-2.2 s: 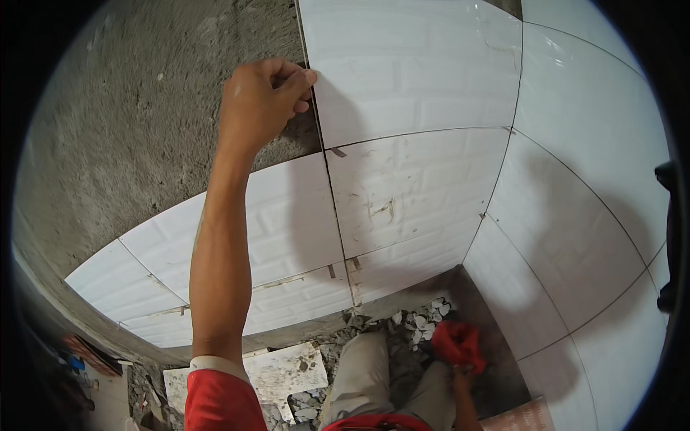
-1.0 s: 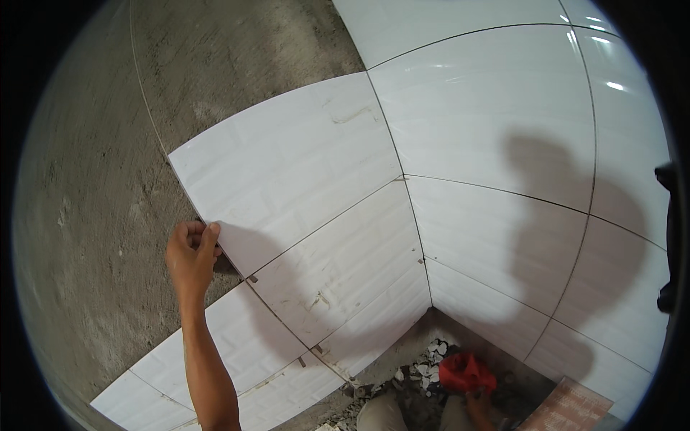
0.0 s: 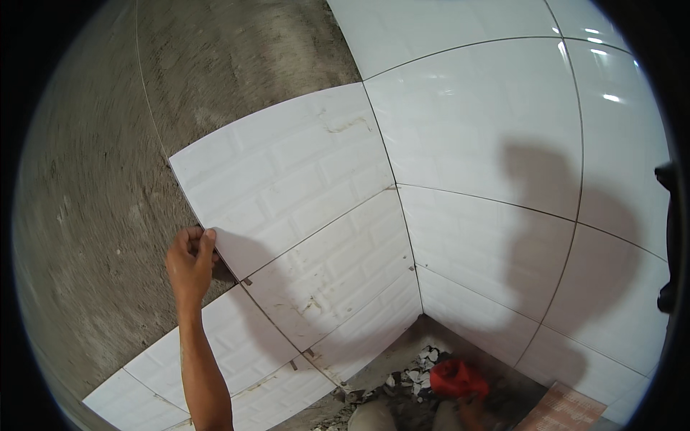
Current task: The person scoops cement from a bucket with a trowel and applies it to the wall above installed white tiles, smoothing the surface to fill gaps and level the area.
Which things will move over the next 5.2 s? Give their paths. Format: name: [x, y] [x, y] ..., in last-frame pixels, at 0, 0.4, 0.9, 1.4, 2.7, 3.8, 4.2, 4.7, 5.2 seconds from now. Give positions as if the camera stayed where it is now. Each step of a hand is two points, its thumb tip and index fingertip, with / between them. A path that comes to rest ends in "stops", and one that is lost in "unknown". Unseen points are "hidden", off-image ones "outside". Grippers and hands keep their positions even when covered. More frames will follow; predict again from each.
left hand: [210, 231]/[207, 237] [214, 235]/[210, 239] [222, 232]/[217, 238] [214, 231]/[206, 234] [262, 175]/[258, 156] [264, 166]/[254, 152] [263, 170]/[257, 155] outside unknown
right hand: [458, 399]/[468, 396] [455, 399]/[463, 397] [467, 386]/[474, 382] [473, 404]/[473, 405] outside outside outside outside outside

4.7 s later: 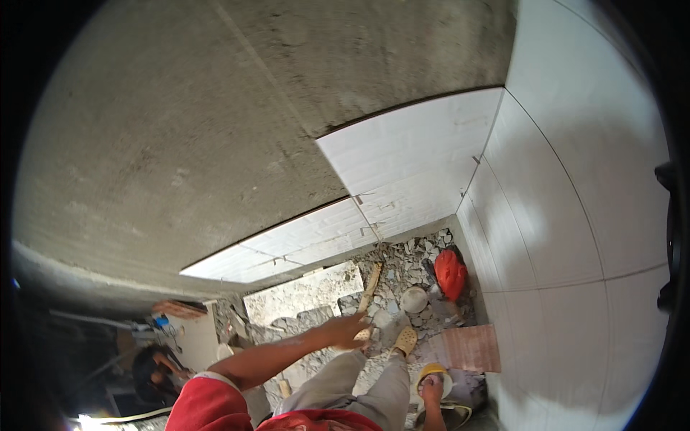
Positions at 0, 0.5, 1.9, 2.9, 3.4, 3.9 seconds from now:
cement bucket with yellow handle: [453, 416] [453, 416] [453, 416] [453, 416] [448, 421] [437, 429]
left hand: [366, 346]/[367, 325] [310, 389]/[308, 390] [233, 274]/[219, 255] [220, 255]/[204, 245] [198, 247]/[191, 242] [198, 254]/[186, 246]
right hand: [427, 378]/[425, 377] [437, 358]/[436, 362] [354, 408]/[356, 408] [384, 410]/[384, 411] [438, 428]/[448, 422] [466, 421]/[464, 419]

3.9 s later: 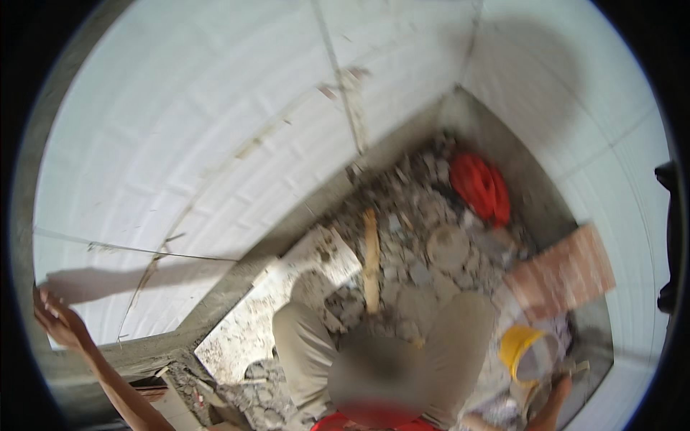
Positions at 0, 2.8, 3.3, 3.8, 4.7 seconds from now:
cement bucket with yellow handle: [542, 400] [420, 217] [427, 223] [427, 225] [438, 224]
trowel with wooden handle: hidden [460, 195] [468, 198] [462, 223] [479, 268]
right hand: [569, 370]/[564, 369] [457, 208]/[460, 204] [473, 203]/[472, 198] [487, 239]/[489, 224] [481, 278]/[473, 290]

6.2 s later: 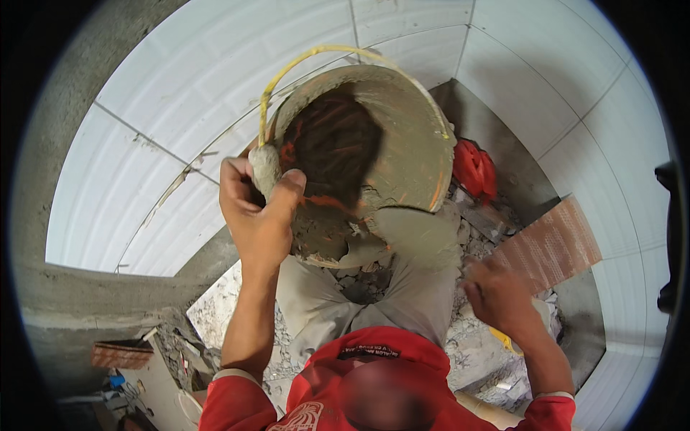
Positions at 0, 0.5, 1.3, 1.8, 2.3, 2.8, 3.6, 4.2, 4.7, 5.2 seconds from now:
cement bucket with yellow handle: [361, 167] [323, 208] [289, 246] [284, 252] [284, 254] [284, 251] [266, 261] [270, 265] [266, 261] [267, 260]
trowel with wooden handle: [437, 248] [358, 278] [357, 196] outside [192, 20] [195, 38] [193, 5] outside outside outside
left hand: [296, 173]/[263, 178] [267, 237]/[249, 236] [244, 280]/[237, 274] [250, 287]/[243, 286] [251, 292]/[243, 288] [253, 287]/[244, 284] [241, 299]/[233, 298] stops
right hand: [467, 287]/[471, 265] [383, 309]/[383, 296] [396, 230]/[379, 221] outside [255, 6]/outside [266, 42]/[239, 14] outside outside outside outside

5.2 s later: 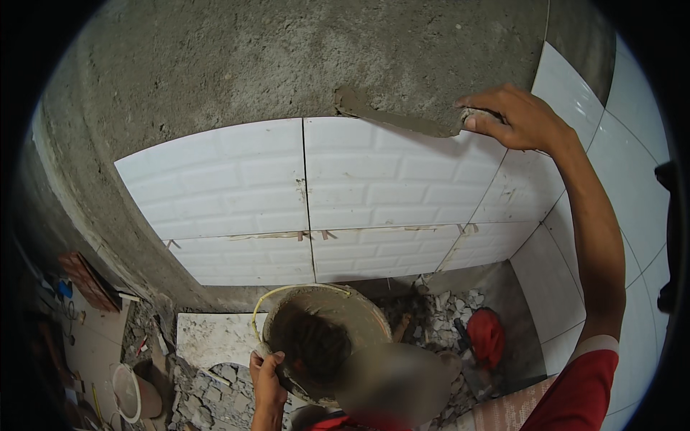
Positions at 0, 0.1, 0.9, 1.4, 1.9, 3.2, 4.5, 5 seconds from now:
trowel with wooden handle: [426, 123] [425, 122] [408, 98] [406, 117] [395, 110] [384, 324] [338, 389] [328, 370]
left hand: [279, 356]/[270, 350] [279, 355]/[270, 350] [280, 357]/[272, 350] [279, 358]/[270, 349] [280, 356]/[271, 350] [285, 362]/[274, 343] [287, 377]/[269, 348] [286, 387]/[268, 356]
right hand: [468, 122]/[466, 107] [467, 118]/[466, 105] [450, 90]/[457, 94] [441, 106]/[450, 108] [446, 104]/[456, 109] [428, 345]/[431, 327] [349, 382]/[341, 405] [343, 357]/[322, 379]

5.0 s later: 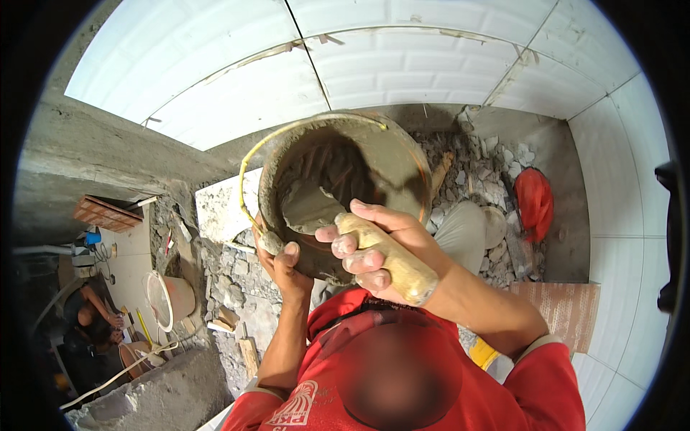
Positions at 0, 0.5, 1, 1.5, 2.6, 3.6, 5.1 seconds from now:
cement bucket with yellow handle: [345, 197] [327, 181] [326, 182] [324, 181] stops
trowel with wooden handle: [336, 221] [391, 73] outside outside hidden hidden hidden
left hand: [291, 248]/[271, 209] [271, 220]/[260, 194] [275, 221]/[263, 198] stops
right hand: [359, 200]/[328, 235] [483, 152]/[410, 149] outside outside unknown

